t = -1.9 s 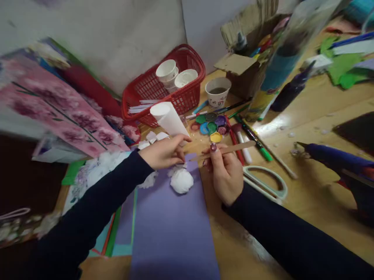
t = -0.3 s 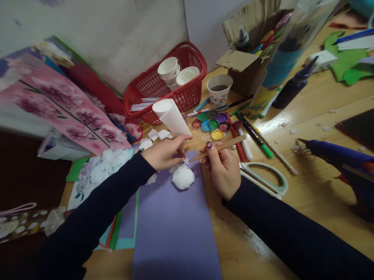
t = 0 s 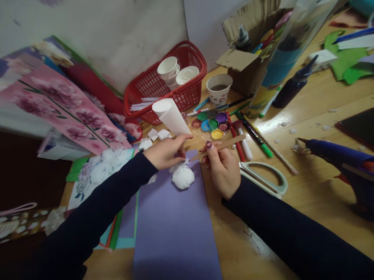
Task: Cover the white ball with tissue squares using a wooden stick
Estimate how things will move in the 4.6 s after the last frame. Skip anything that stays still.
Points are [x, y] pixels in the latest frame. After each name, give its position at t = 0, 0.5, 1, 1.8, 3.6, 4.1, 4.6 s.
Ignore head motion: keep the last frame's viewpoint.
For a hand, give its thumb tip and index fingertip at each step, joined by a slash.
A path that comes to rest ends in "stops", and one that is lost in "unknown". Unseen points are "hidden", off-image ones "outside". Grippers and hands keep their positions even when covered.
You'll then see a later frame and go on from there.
wooden stick: [217, 148] [217, 147] [204, 153] [196, 153] hidden hidden outside
purple paper sheet: [174, 222] [174, 222] [174, 222] [174, 222] [182, 239] [161, 265] hidden
white tissue ball: [183, 177] [183, 177] [183, 177] [183, 177] [204, 191] [197, 215] hidden
fluffy white tissue flower: [151, 178] [151, 178] [151, 178] [151, 178] [164, 171] [152, 194] hidden
white tissue square: [186, 161] [187, 161] [183, 164] [179, 165] hidden hidden hidden
left hand: [183, 159]/[193, 139] [181, 159]/[193, 140] [174, 155]/[187, 142] [167, 196]/[165, 172] [177, 261]/[167, 216] outside unknown
right hand: [208, 143]/[201, 155] [208, 143]/[200, 155] [197, 149]/[197, 166] [190, 149]/[190, 158] unknown

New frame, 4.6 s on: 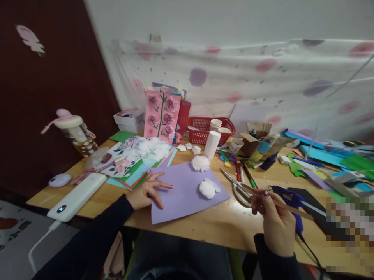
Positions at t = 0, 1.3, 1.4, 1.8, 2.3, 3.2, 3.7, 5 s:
wooden stick: [273, 202] [250, 196] [250, 198] [247, 197] [249, 200] [243, 203] [250, 215] [245, 213]
white tissue square: hidden hidden hidden hidden hidden [174, 173] [214, 207] [216, 207]
right hand: [262, 191]/[255, 191] [242, 189]/[236, 190] [241, 189]/[235, 191] [241, 191]/[234, 191] [242, 192]/[234, 192] [241, 197]/[229, 197] [250, 208]/[235, 208] [248, 207]/[233, 210]

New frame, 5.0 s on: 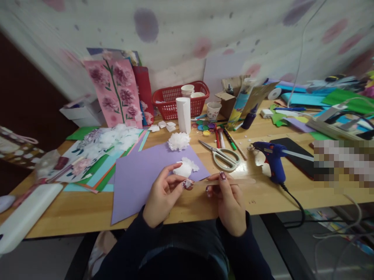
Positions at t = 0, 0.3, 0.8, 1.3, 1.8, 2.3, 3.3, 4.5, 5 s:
wooden stick: [221, 181] [220, 181] [234, 172] [231, 175] [223, 176] [220, 175] [215, 175] [229, 173] [227, 173]
white tissue square: [188, 184] [189, 181] [200, 167] [198, 171] hidden hidden hidden hidden hidden
left hand: [189, 183]/[181, 166] [191, 183]/[181, 163] [198, 162]/[198, 166] [195, 166]/[196, 172] [195, 164]/[196, 171] [196, 167]/[196, 172] [165, 193]/[167, 172] [120, 141]/[122, 129] [120, 138]/[117, 130]
right hand: [222, 174]/[208, 181] [224, 173]/[210, 179] [231, 163]/[222, 169] [225, 168]/[216, 175] [214, 171]/[208, 173] [211, 171]/[204, 172] [207, 171]/[201, 175] [220, 166]/[215, 175] [218, 168]/[213, 171]

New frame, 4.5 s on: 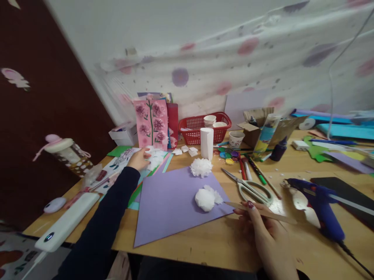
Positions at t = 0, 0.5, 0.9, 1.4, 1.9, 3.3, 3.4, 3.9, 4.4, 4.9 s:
white tissue square: hidden hidden hidden hidden hidden [150, 153] [154, 157] [218, 213] [216, 215] [215, 216]
left hand: [148, 162]/[151, 151] [149, 159]/[147, 152] [151, 166]/[150, 162] [151, 163]/[151, 161] [154, 167]/[152, 167] [152, 155]/[148, 157] [156, 157]/[152, 158] [216, 209]/[212, 196] [216, 210]/[216, 200] [216, 217]/[216, 197]
right hand: [248, 202]/[242, 211] [245, 203]/[239, 206] [243, 203]/[237, 209] [243, 204]/[237, 209] [242, 204]/[236, 210] [243, 205]/[240, 205] [244, 205]/[241, 206] [250, 211]/[238, 213] [252, 209]/[239, 212] [254, 210]/[242, 214]

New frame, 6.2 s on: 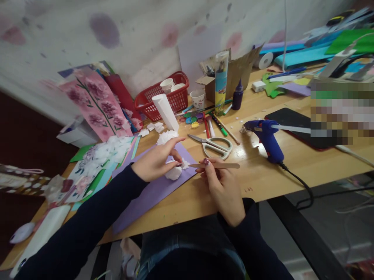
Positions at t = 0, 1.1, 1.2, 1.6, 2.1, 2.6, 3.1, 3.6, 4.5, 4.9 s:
wooden stick: [214, 166] [207, 170] [207, 170] [205, 170] [200, 172] [210, 167] [209, 163] stops
purple paper sheet: [150, 187] [150, 187] [150, 187] [150, 187] [150, 187] [143, 177] [146, 183] [142, 183] stops
white tissue square: hidden hidden hidden hidden hidden hidden hidden hidden [127, 162] [115, 164]
left hand: [178, 163]/[187, 140] [185, 161]/[206, 153] [185, 161]/[205, 155] [160, 164]/[169, 153] [165, 194]/[160, 169] [166, 195]/[161, 169] [145, 189]/[153, 173] [113, 155]/[112, 157] [116, 153]/[117, 154] [115, 152]/[119, 153]
right hand: [205, 161]/[198, 166] [198, 167]/[191, 169] [197, 167]/[191, 168] [196, 168]/[190, 169] [192, 170]/[188, 172] [199, 162]/[196, 166] [199, 159]/[199, 162] stops

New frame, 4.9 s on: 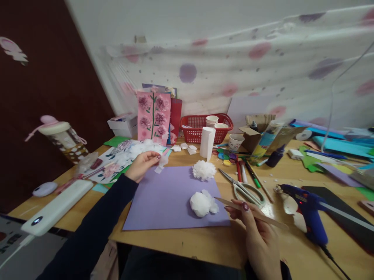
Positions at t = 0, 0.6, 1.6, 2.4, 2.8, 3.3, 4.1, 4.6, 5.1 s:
wooden stick: [250, 212] [242, 213] [240, 213] [242, 216] [249, 220] [253, 218] [252, 220] [255, 218] [247, 211]
white tissue square: [164, 159] [161, 169] [158, 170] [199, 195] [205, 201] [209, 204] [211, 209] [211, 202] [212, 194]
white tissue square: [159, 168] [160, 181] [160, 181] [160, 181] [160, 181] [160, 181] [160, 181] [160, 181] hidden
left hand: [164, 158]/[161, 159] [164, 173]/[162, 168] [154, 174]/[158, 161] [195, 191]/[191, 181] [205, 201]/[204, 192] [207, 209]/[205, 192] [210, 213]/[209, 195] [208, 205]/[208, 189] [213, 189]/[214, 190]
right hand: [242, 205]/[233, 202] [236, 207]/[227, 205] [232, 208]/[225, 206] [237, 210]/[227, 207] [242, 213]/[230, 209] [249, 211]/[235, 209] [248, 212]/[233, 212] [250, 210]/[236, 208] [242, 204]/[229, 207]

